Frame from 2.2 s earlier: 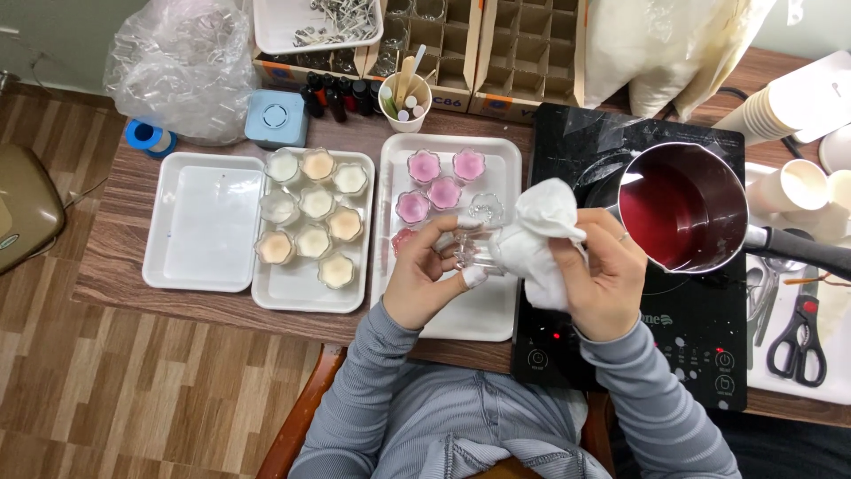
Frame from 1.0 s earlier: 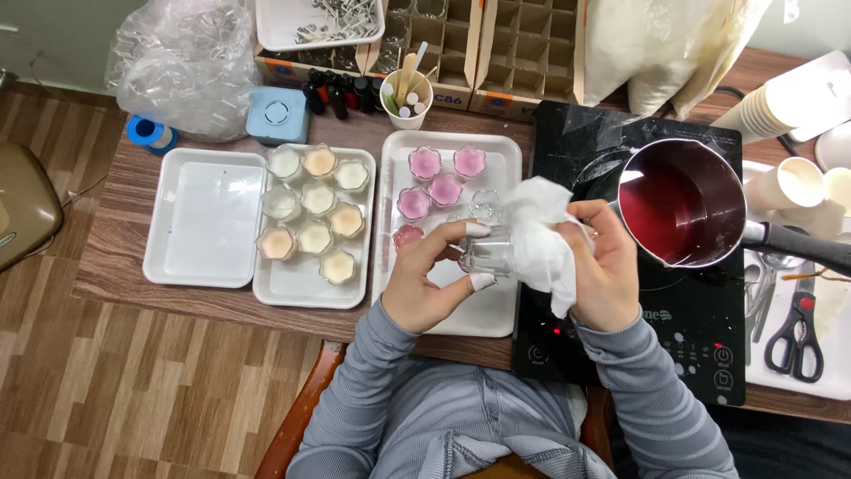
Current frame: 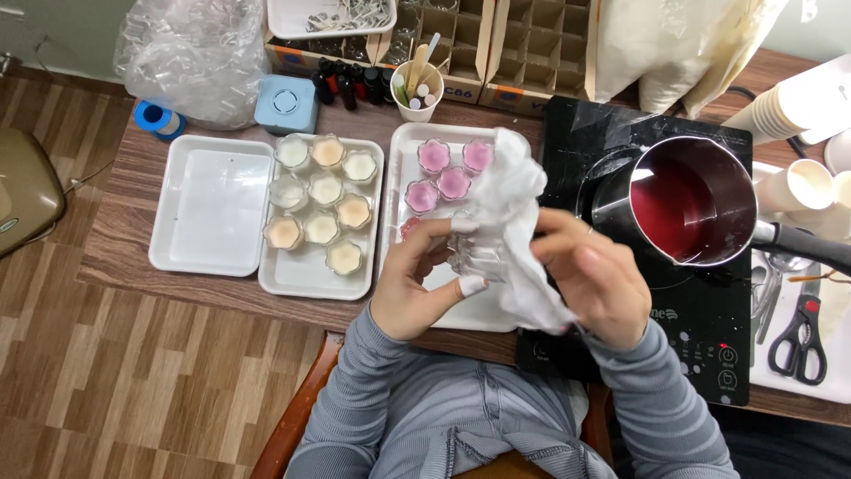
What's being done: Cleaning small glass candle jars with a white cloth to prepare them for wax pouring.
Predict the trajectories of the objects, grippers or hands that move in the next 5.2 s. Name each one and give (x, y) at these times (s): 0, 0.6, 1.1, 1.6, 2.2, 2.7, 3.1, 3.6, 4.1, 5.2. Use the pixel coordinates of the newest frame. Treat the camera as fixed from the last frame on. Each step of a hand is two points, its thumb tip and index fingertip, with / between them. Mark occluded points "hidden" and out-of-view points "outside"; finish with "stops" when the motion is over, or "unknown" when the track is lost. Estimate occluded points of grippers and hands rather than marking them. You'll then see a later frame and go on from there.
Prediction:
white cloth: (513, 226) (526, 214) (530, 213) (531, 253) (537, 237) (529, 220) (525, 228) (507, 237) (511, 243) (500, 294)
small clear glass jar: (476, 253) (490, 263) (493, 261) (493, 260) (490, 250) (489, 250) (459, 223) (473, 230) (478, 230) (468, 257)
left hand: (482, 286)/(473, 226) (496, 292)/(481, 239) (498, 293)/(488, 243) (512, 290)/(495, 237) (496, 278)/(494, 227) (490, 271)/(485, 227) (455, 233)/(440, 195) (469, 245)/(459, 211) (480, 251)/(466, 212) (472, 292)/(461, 217)
right hand: (574, 247)/(532, 252) (517, 255)/(506, 229) (507, 271)/(503, 230) (496, 251)/(514, 225) (501, 246)/(517, 223) (494, 256)/(509, 221) (509, 253)/(517, 213) (490, 265)/(488, 240) (486, 275)/(488, 232) (514, 287)/(495, 275)

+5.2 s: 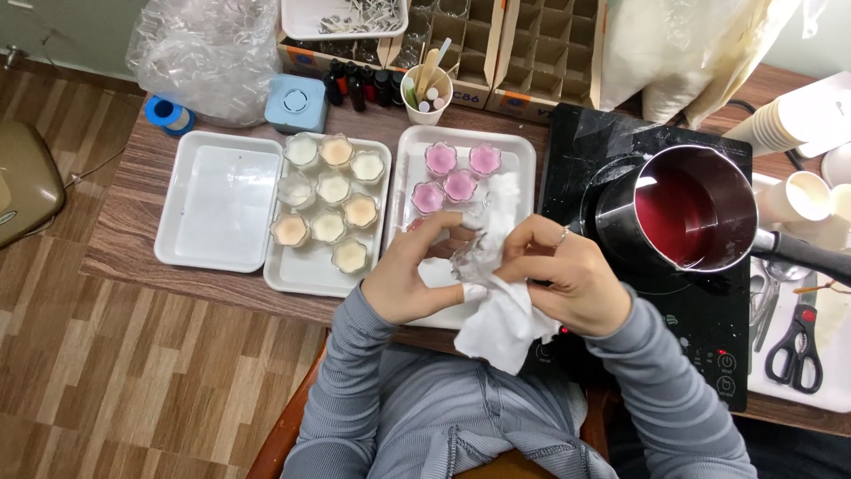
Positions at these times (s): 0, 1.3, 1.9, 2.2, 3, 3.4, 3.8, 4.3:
white cloth: (503, 295) (567, 185) (561, 197) (544, 138) (517, 176) (519, 176) (521, 182) (521, 189)
small clear glass jar: (472, 258) (426, 281) stops
left hand: (475, 293)/(466, 219) (423, 293)/(425, 263) (463, 236)/(455, 203) (477, 107)/(462, 78) (443, 16)/(440, 4) (446, 11)/(443, 8) (448, 7)/(446, 15) (449, 34)/(444, 32)
right hand: (516, 289)/(498, 277) (585, 167)/(605, 142) (548, 157)/(561, 144) (581, 86)/(580, 125) (532, 112)/(530, 105) (528, 105)/(526, 110) (523, 114)/(526, 121) (524, 121)/(526, 130)

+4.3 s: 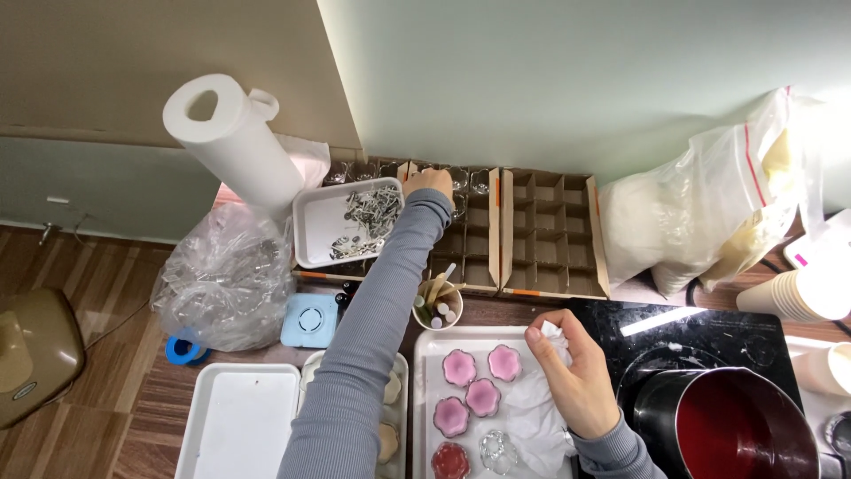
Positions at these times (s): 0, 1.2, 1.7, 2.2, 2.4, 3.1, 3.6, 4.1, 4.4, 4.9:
white cloth: (539, 410) outside outside (556, 451) outside outside outside outside outside (550, 472)
small clear glass jar: hidden (496, 458) (498, 437) (473, 449) (478, 465) outside outside outside (494, 464) outside
left hand: (443, 198)/(438, 195) (486, 451)/(472, 428) (487, 439)/(491, 399) (474, 451)/(482, 416) (482, 469)/(487, 424) outside/(496, 443) outside/(505, 470) outside outside/(482, 421) outside/(503, 463)
right hand: (532, 333)/(534, 335) (520, 463)/(515, 436) (521, 447)/(518, 427) (624, 447)/outside outside outside outside outside/(516, 475) outside outside/(524, 459)

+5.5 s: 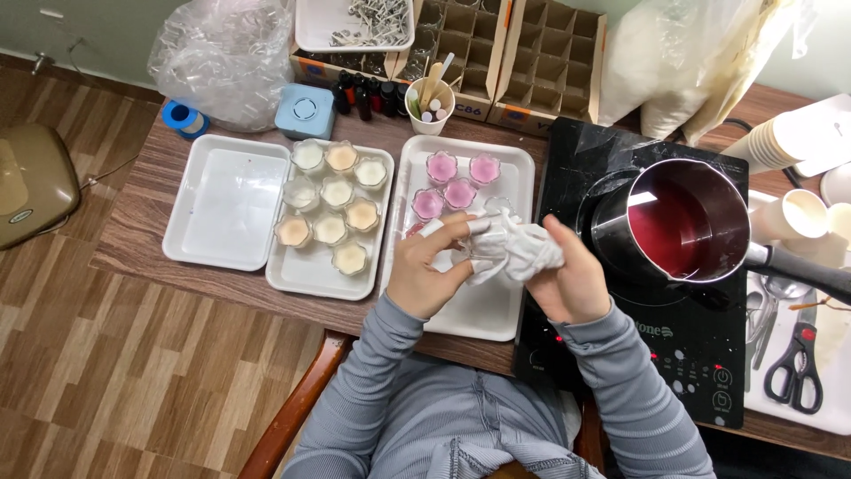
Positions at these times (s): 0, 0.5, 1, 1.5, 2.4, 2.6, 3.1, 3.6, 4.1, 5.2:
white cloth: (513, 246) (484, 248) (526, 235) (501, 245) (510, 235) (498, 230) (511, 244) (511, 245) (506, 246) (541, 213)
small clear glass jar: (481, 247) (464, 243) (459, 232) (471, 240) (482, 241) (470, 237) (489, 242) (487, 247) (481, 247) (463, 285)
left hand: (470, 263)/(480, 220) (465, 249)/(469, 219) (457, 244)/(460, 209) (482, 258)/(479, 216) (486, 262)/(474, 209) (480, 248)/(480, 219) (495, 265)/(485, 214) (486, 270)/(481, 222) (479, 264)/(478, 222) (454, 295)/(457, 265)
right hand: (549, 219)/(505, 221) (497, 275)/(487, 256) (526, 242)/(530, 218) (484, 266)/(490, 231) (503, 236)/(511, 220) (492, 248)/(500, 223) (499, 246)/(498, 210) (505, 248)/(498, 222) (510, 249)/(499, 224) (543, 208)/(554, 200)

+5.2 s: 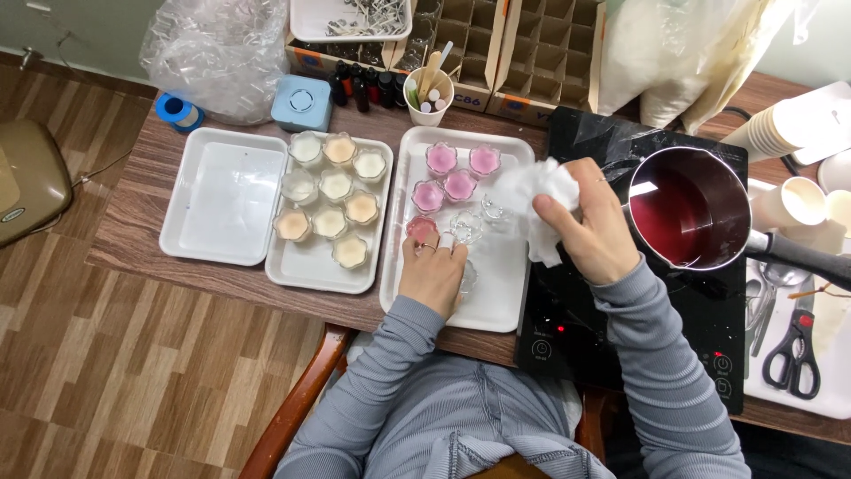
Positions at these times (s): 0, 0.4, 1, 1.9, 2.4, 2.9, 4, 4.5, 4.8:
white cloth: (540, 202) (538, 227) (511, 195) (493, 214) (494, 216) (497, 211) (502, 201) (511, 206) (510, 189)
small clear glass jar: hidden hidden hidden hidden hidden hidden outside (491, 13) (469, 103)
left hand: (453, 286)/(456, 257) (467, 288)/(463, 243) (467, 57)/(452, 48) (473, 13)/(466, 6) (475, 24)/(469, 16) (474, 8)/(466, 2) outside (478, 0)/outside (455, 97)/(478, 82)
right hand: (542, 198)/(553, 189) (545, 205)/(532, 198) (482, 184)/(496, 188) (474, 207)/(484, 202) (473, 209)/(484, 205) (484, 209)/(485, 189) (486, 197)/(485, 182) (517, 181)/(522, 162) (532, 156)/(544, 154)

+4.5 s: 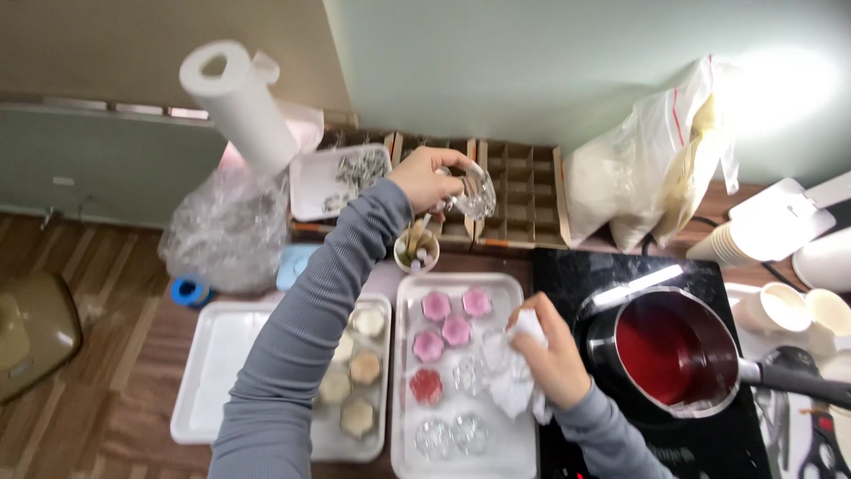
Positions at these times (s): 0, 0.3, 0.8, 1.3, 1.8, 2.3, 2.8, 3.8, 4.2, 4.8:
white cloth: (513, 366) (510, 355) (514, 392) (533, 399) (482, 393) (510, 389) (508, 441) (563, 370) (518, 411) (558, 358)
small clear glass jar: (473, 194) (463, 286) (491, 354) (472, 384) (476, 417) (479, 409) (477, 426) (480, 420) (483, 420) (489, 421)
left hand: (461, 188)/(477, 176) (450, 285)/(469, 266) (477, 357)/(471, 333) (487, 417)/(472, 362) (492, 439)/(483, 392) (496, 440)/(484, 381) (486, 462)/(493, 401) (498, 458)/(485, 389) (500, 450)/(488, 384) (505, 456)/(488, 387)
right hand: (515, 340)/(517, 321) (527, 324)/(537, 321) (517, 349)/(511, 340) (518, 371)/(542, 359) (531, 437)/(509, 411) (519, 432)/(510, 409) (524, 473)/(501, 451) (570, 399)/(553, 384) (525, 444)/(498, 408) (561, 393)/(558, 374)

